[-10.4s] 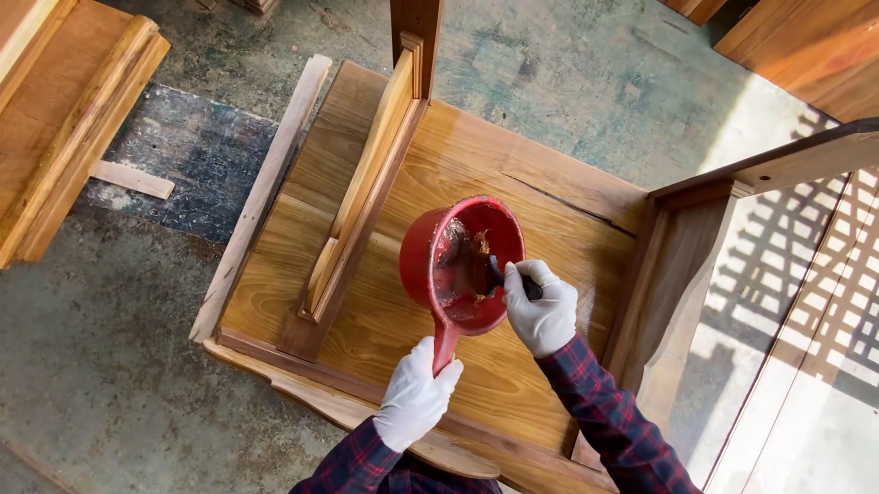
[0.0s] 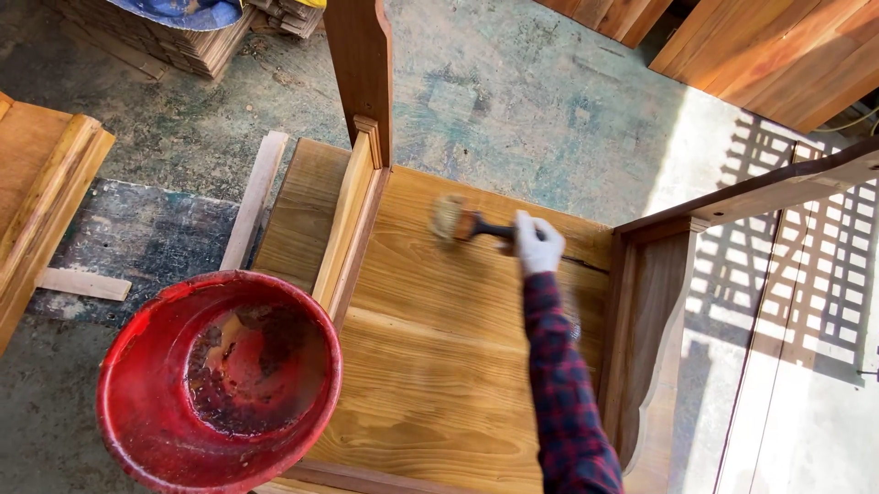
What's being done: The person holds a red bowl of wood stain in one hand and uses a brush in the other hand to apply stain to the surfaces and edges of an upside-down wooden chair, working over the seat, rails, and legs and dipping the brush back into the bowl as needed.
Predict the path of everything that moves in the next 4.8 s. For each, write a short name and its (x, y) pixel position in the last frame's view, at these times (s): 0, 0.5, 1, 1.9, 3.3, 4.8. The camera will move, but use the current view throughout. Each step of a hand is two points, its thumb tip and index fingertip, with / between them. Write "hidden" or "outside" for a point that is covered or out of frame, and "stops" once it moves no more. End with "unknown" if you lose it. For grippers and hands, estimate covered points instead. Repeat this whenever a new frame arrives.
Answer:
red plastic bowl with handle: hidden hidden (203, 389) (258, 367) (311, 364) (361, 354)
black-handled paintbrush: (481, 228) (559, 232) (439, 281) (476, 368) (539, 429) (497, 316)
right hand: (525, 212)/(516, 225) (522, 221)/(527, 233) (484, 270)/(475, 284) (512, 368)/(506, 373) (510, 417)/(516, 435) (491, 330)/(498, 335)

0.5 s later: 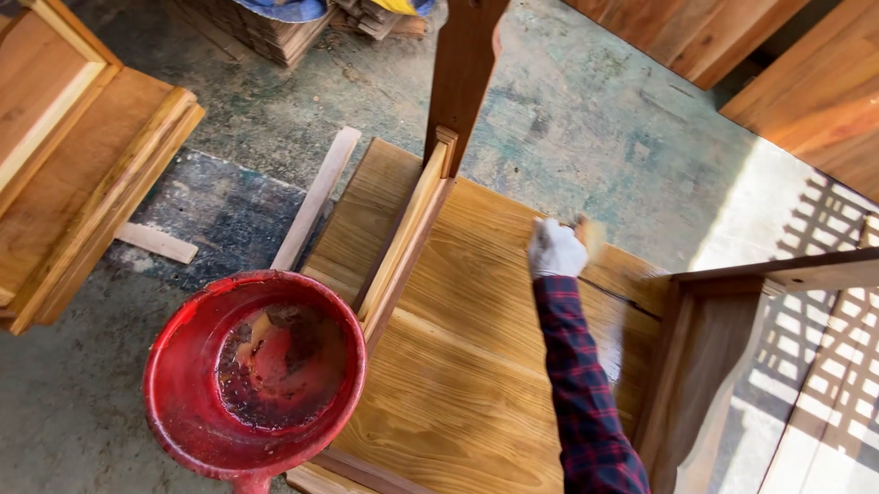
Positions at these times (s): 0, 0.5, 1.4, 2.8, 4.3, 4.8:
red plastic bowl with handle: hidden (217, 382) (271, 362) (324, 360) (374, 352) (386, 358)
black-handled paintbrush: (578, 232) (454, 279) (488, 369) (551, 433) (511, 317) (571, 322)
right hand: (540, 220)/(544, 232) (500, 270)/(490, 284) (525, 371)/(519, 375) (521, 420)/(527, 438) (505, 331)/(512, 336) (625, 308)/(631, 323)

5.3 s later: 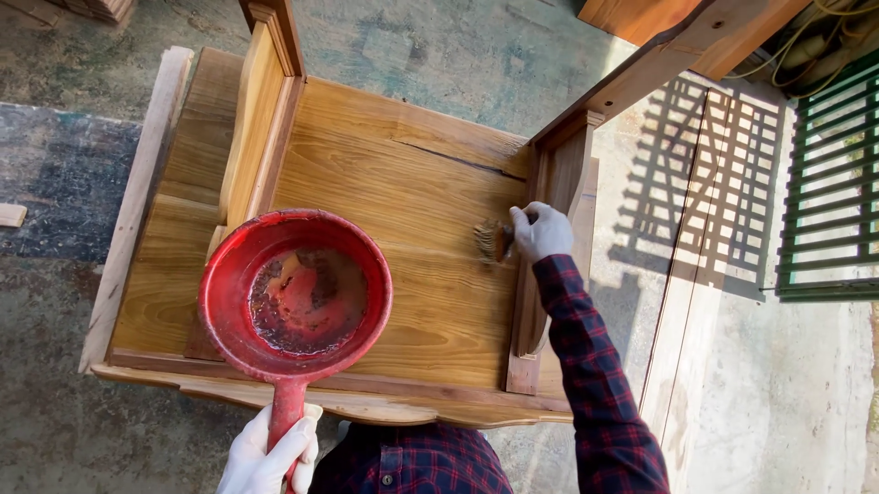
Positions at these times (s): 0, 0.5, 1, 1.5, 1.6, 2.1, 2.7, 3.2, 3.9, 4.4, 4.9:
red plastic bowl with handle: (295, 299) (274, 317) (262, 354) (250, 454) (282, 461) outside outside (543, 473) (584, 409) (563, 381) (539, 400)
black-handled paintbrush: (504, 237) (509, 269) (408, 323) (447, 344) (443, 370) (496, 370) (539, 380) (505, 188) (597, 336) (605, 358) (516, 268)
left hand: (309, 423)/(314, 415) (322, 474)/(325, 456) outside outside outside outside outside (641, 444)/(622, 436) (664, 397)/(663, 398) (635, 372)/(630, 372) (607, 393)/(606, 390)
right hand: (511, 207)/(520, 216) (487, 295)/(511, 306) (431, 323)/(428, 316) (472, 333)/(468, 334) (470, 349)/(464, 348) (519, 363)/(498, 358) (550, 355)/(539, 357) (513, 171)/(507, 170) (603, 298)/(597, 301) (619, 351)/(613, 343) (540, 222)/(538, 236)

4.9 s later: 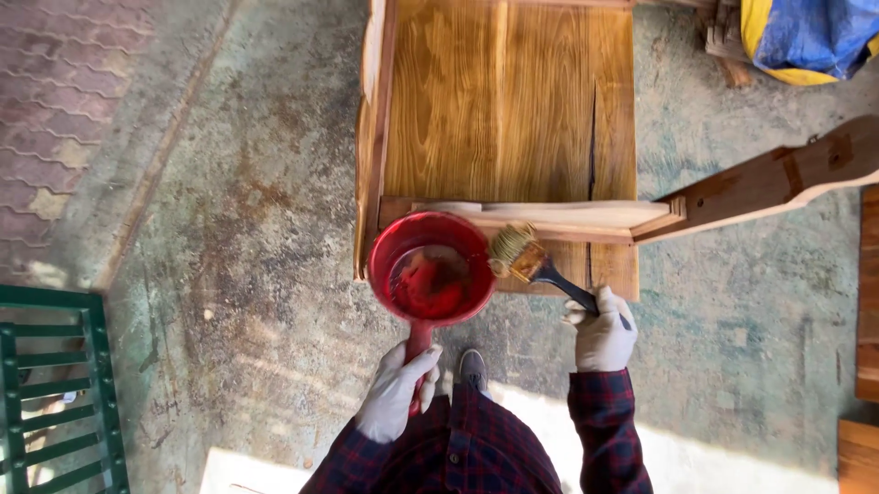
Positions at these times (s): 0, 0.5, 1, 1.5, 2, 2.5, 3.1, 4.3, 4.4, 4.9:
red plastic bowl with handle: (431, 272) (340, 279) (324, 308) (315, 317) (354, 295) (368, 329) (348, 335) (424, 366) (428, 361) (422, 352)
black-handled paintbrush: (547, 273) (539, 271) (480, 290) (673, 327) (494, 322) (623, 312) (667, 293) (478, 262) (513, 256) (498, 234)
left hand: (435, 349)/(435, 358) (352, 369)/(355, 370) (335, 398)/(344, 392) (328, 413)/(335, 404) (354, 395)/(362, 391) (360, 425)/(365, 419) (356, 433)/(361, 426) (395, 425)/(399, 422) (398, 422)/(402, 421) (401, 413)/(402, 413)
right hand: (600, 288)/(584, 292) (566, 274)/(564, 276) (465, 308)/(470, 312) (673, 334)/(672, 334) (513, 353)/(516, 348) (599, 332)/(597, 330) (684, 302)/(674, 304) (490, 306)/(497, 293) (521, 301)/(531, 284) (486, 282)/(492, 273)

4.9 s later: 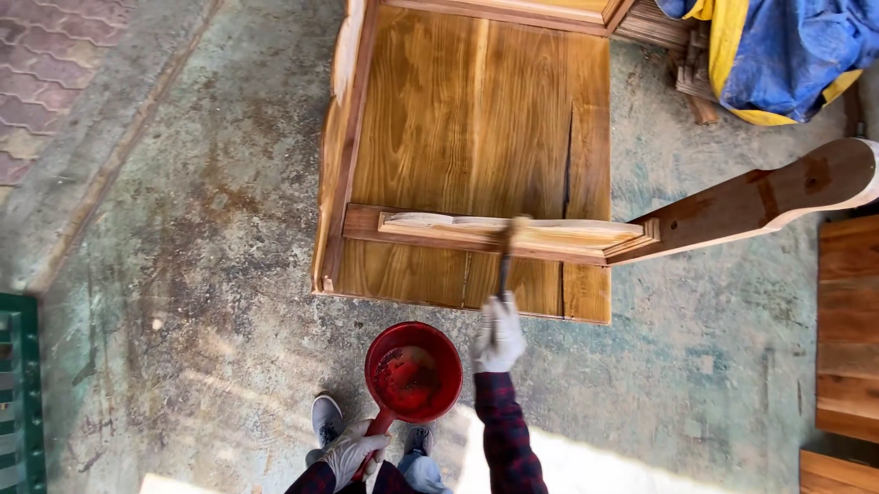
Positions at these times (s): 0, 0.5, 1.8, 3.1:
red plastic bowl with handle: (412, 373) (415, 355) (407, 371) (444, 360)
black-handled paintbrush: (505, 261) (599, 272) (431, 292) (547, 289)
left hand: (387, 437)/(387, 437) (397, 418)/(399, 417) (375, 418)/(374, 419) (392, 425)/(389, 425)
right hand: (490, 308)/(497, 300) (570, 322)/(578, 312) (449, 333)/(450, 331) (552, 330)/(546, 325)

